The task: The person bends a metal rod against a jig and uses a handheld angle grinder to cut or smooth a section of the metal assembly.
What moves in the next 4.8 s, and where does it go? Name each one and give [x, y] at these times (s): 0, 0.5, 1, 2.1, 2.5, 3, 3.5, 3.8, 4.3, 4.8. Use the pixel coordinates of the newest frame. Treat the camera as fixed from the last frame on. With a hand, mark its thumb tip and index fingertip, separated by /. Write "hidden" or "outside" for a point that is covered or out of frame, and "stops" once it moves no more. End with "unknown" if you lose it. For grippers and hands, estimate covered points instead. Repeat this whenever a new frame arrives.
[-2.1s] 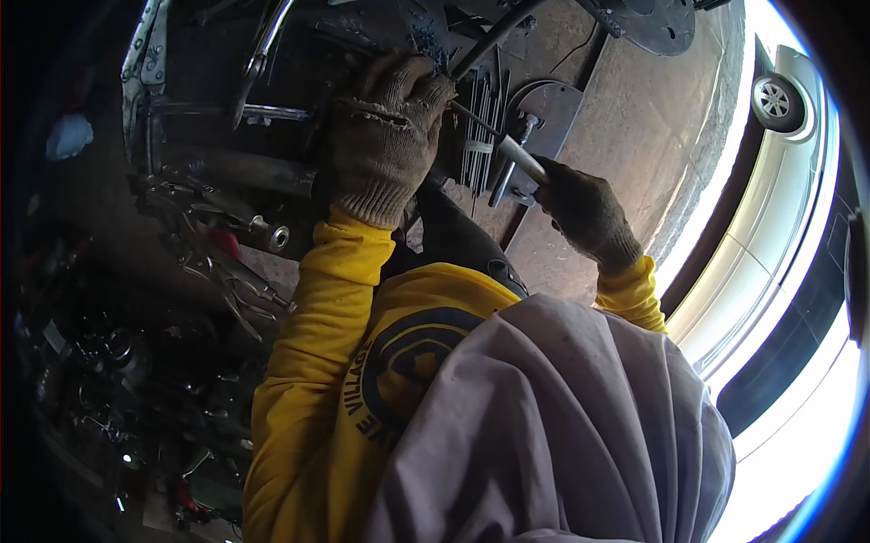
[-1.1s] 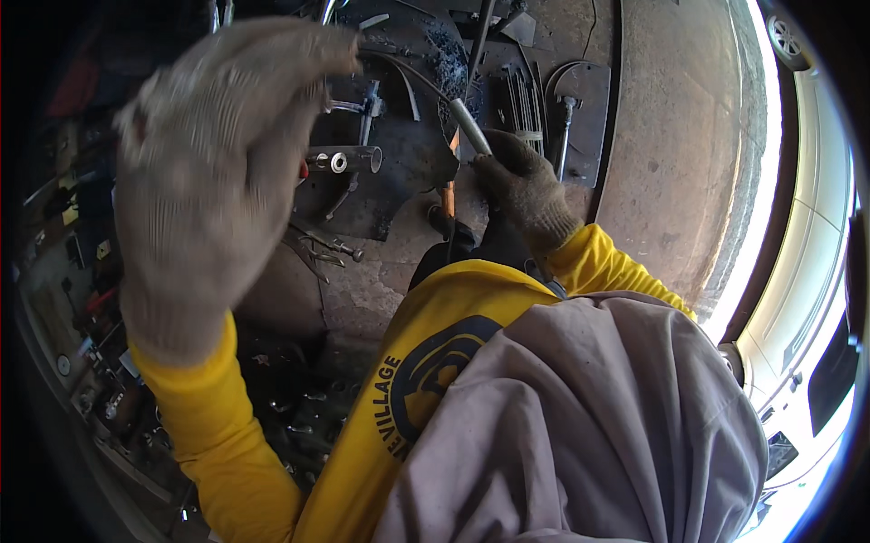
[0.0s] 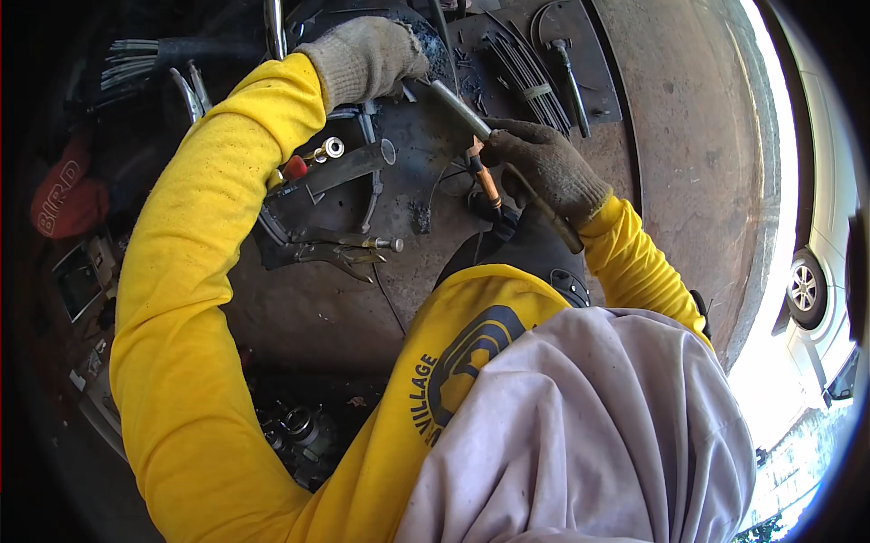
silver metal pipe: [503, 156] [483, 178] [456, 185] [460, 183] [454, 185] [442, 188] [440, 190] [475, 175] [603, 214] [589, 144]
thin curved metal rod: [397, 68] [405, 74] [405, 76] [405, 79] [407, 78] [409, 78] [407, 80] [403, 74] [411, 75] [404, 96]
right hand: [489, 148]/[476, 145] [461, 163]/[488, 126] [441, 171]/[476, 150] [441, 174]/[459, 166] [436, 173]/[483, 146] [419, 177]/[462, 154] [414, 179]/[462, 151] [448, 176]/[459, 170] [584, 212]/[581, 199] [567, 137]/[567, 135]

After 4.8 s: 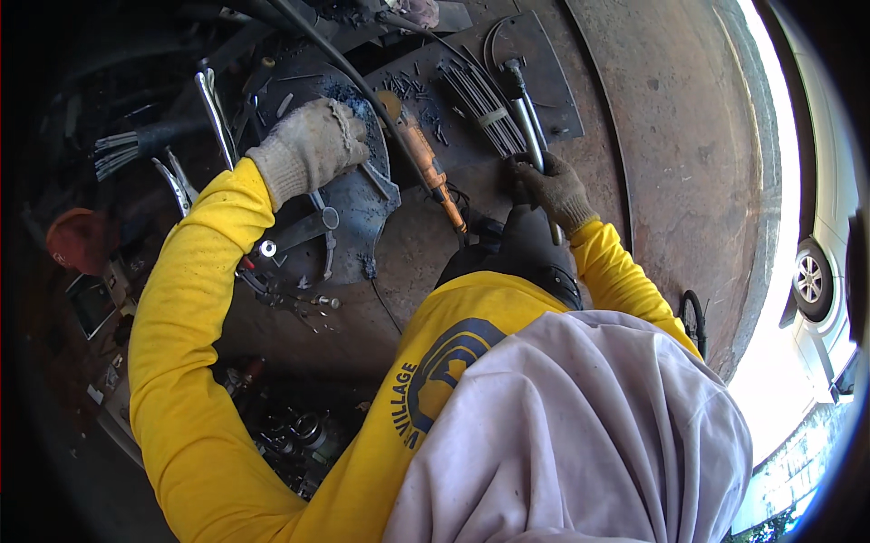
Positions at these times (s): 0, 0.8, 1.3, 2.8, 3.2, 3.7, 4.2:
silver metal pipe: [541, 170] [579, 180] [556, 142] [539, 162] [547, 184] [589, 227] [471, 127]
thin curved metal rod: [351, 153] [563, 110] hidden [363, 215] stops
thin curved metal rod: hidden hidden hidden hidden [504, 140] [549, 168] [362, 127]
left hand: [343, 163]/[348, 156] [520, 144]/[535, 118] [437, 274]/[441, 262] [374, 241]/[357, 235] [392, 253]/[379, 239] [432, 253]/[431, 232] [437, 194]/[423, 169]
right hand: [515, 167]/[520, 161] [549, 136]/[545, 136] [531, 141]/[538, 143] [526, 164]/[536, 155] [543, 185]/[550, 181] [566, 225]/[571, 208] [456, 143]/[448, 131]

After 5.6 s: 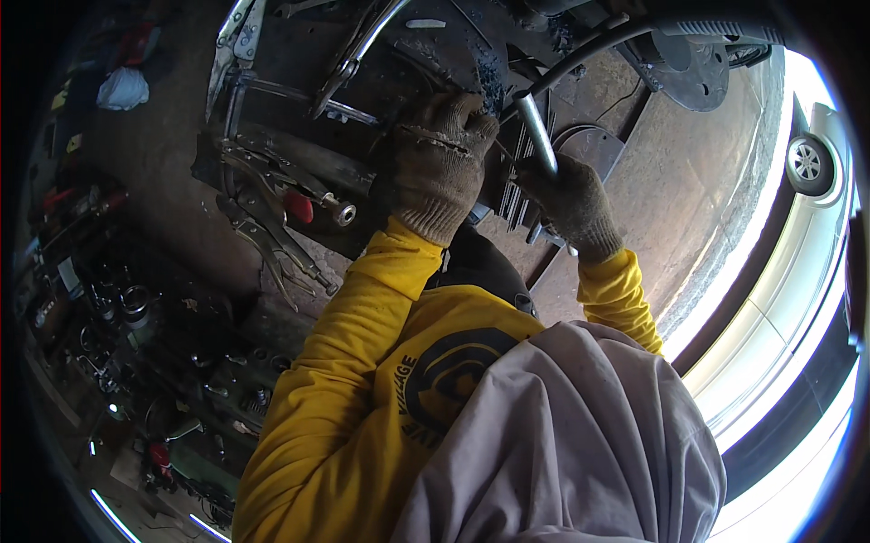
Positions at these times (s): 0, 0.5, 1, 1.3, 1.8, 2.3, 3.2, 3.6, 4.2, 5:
silver metal pipe: [552, 170] [559, 169] [551, 177] [556, 165] [562, 173] [568, 178] [571, 178] [569, 173] [570, 175] [596, 223]
thin curved metal rod: [483, 132] [489, 128] [491, 127] [495, 126] [496, 126] [498, 129] [501, 130] [499, 129] [499, 128] [494, 123]
right hand: [520, 173]/[523, 169] [523, 165]/[531, 163] [525, 164]/[532, 152] [519, 155]/[524, 153] [530, 166]/[530, 170] [534, 169]/[536, 171] [538, 168]/[542, 174] [535, 163]/[537, 175] [536, 165]/[536, 170] [586, 226]/[586, 203]

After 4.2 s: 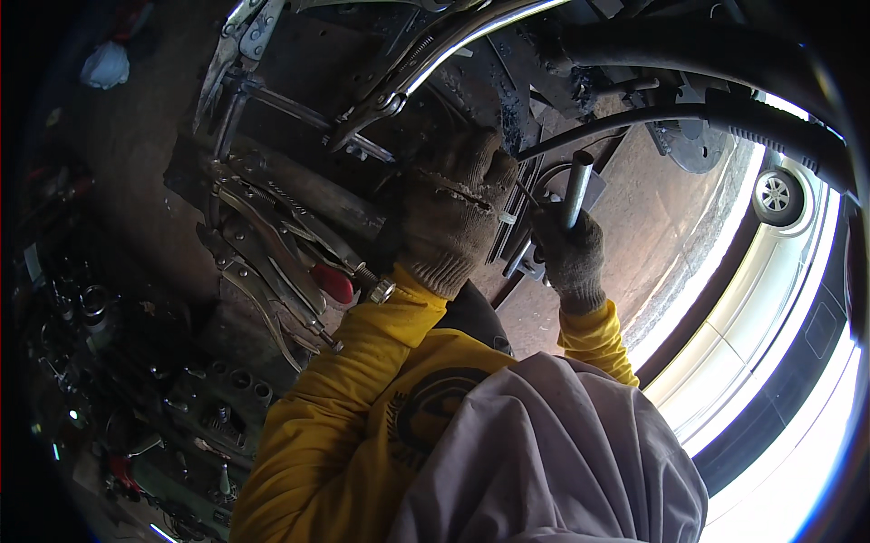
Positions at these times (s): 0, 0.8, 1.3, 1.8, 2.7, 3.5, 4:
silver metal pipe: [567, 224] [583, 269] [551, 244] [510, 250] [455, 275] [401, 266] [387, 265]
thin curved metal rod: [506, 172] [506, 169] [489, 148] [458, 122] hidden [454, 138] [447, 146]
left hand: [499, 184]/[506, 163] [493, 174]/[506, 157] [490, 172]/[501, 154] [502, 407]/[546, 402] [443, 300]/[507, 334] [435, 134]/[455, 136] [435, 158]/[441, 165]
right hand: [536, 211]/[533, 215] [574, 272]/[575, 249] [536, 244]/[530, 239] [498, 253]/[490, 233] [452, 265]/[461, 241] [406, 252]/[427, 247] [389, 246]/[390, 250]

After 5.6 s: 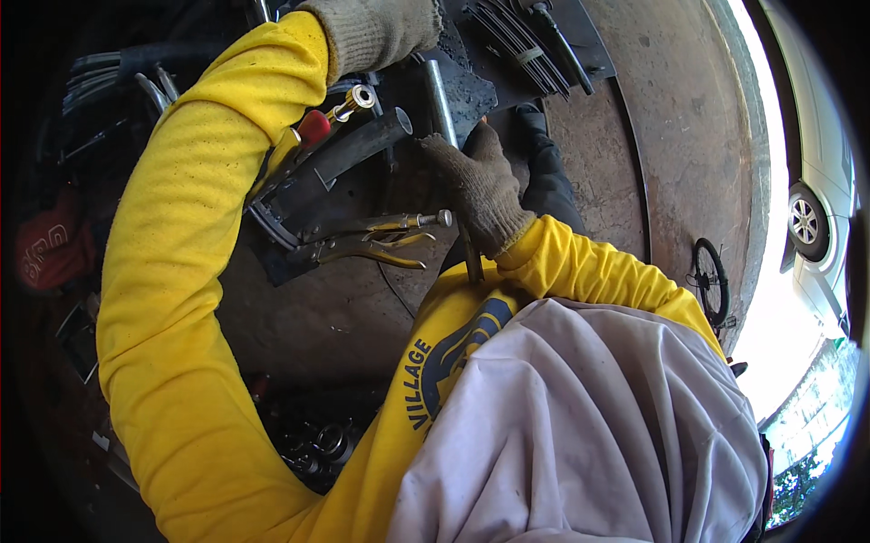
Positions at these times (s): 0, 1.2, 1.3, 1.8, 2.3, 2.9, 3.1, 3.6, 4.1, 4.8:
silver metal pipe: [454, 163] [525, 33] [538, 28] stops
thin curved metal rod: [448, 143] [448, 143] [448, 143] [433, 118] [428, 183] [414, 432] [397, 426] [465, 363] [377, 384] [279, 332]
thin curved metal rod: [405, 46] [442, 12] [406, 57] [255, 475] [350, 358] [416, 368] [382, 383] [436, 334] [367, 358] [293, 309]
left hand: [402, 70]/[420, 77] [437, 18]/[455, 9] outside [222, 485]/[194, 437] [325, 361]/[331, 332] [424, 375]/[422, 331] [329, 395]/[319, 351] [362, 387]/[340, 328] [297, 395]/[267, 329] [270, 343]/[242, 283]
right hand: [429, 141]/[475, 128] [544, 55]/[526, 36] [543, 49]/[533, 32] [457, 138]/[441, 130] [559, 123]/[541, 124] [467, 346]/[389, 341] [518, 353]/[469, 310] [578, 277]/[531, 270] [537, 291]/[477, 269] [456, 272]/[434, 261]

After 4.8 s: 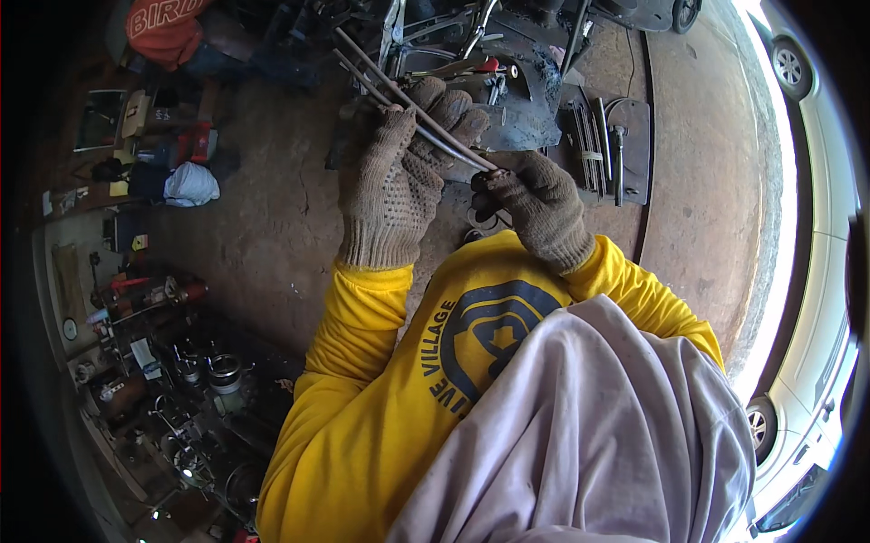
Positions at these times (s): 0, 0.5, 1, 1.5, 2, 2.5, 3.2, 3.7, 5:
thin curved metal rod: [412, 106] [430, 104] [458, 92] [454, 120] [466, 133] [459, 140] [454, 141] [436, 140] [376, 153]
thin curved metal rod: [405, 121] [421, 112] [446, 97] [445, 119] [454, 130] [448, 136] [447, 136] [438, 137] [399, 148]
left hand: [390, 114]/[406, 82] [421, 103]/[434, 78] [425, 83]/[449, 65] [426, 78]/[452, 73] [423, 84]/[459, 81] [419, 94]/[448, 85] [428, 104]/[453, 90] [414, 101]/[440, 92] [383, 121]/[404, 112]
right hand: [494, 177]/[482, 172] [493, 181]/[477, 175] [504, 187]/[488, 188] [525, 190]/[484, 186] [508, 212]/[487, 185] [511, 215]/[488, 199] [499, 228]/[481, 213] [488, 215]/[477, 196] [437, 239]/[440, 214]

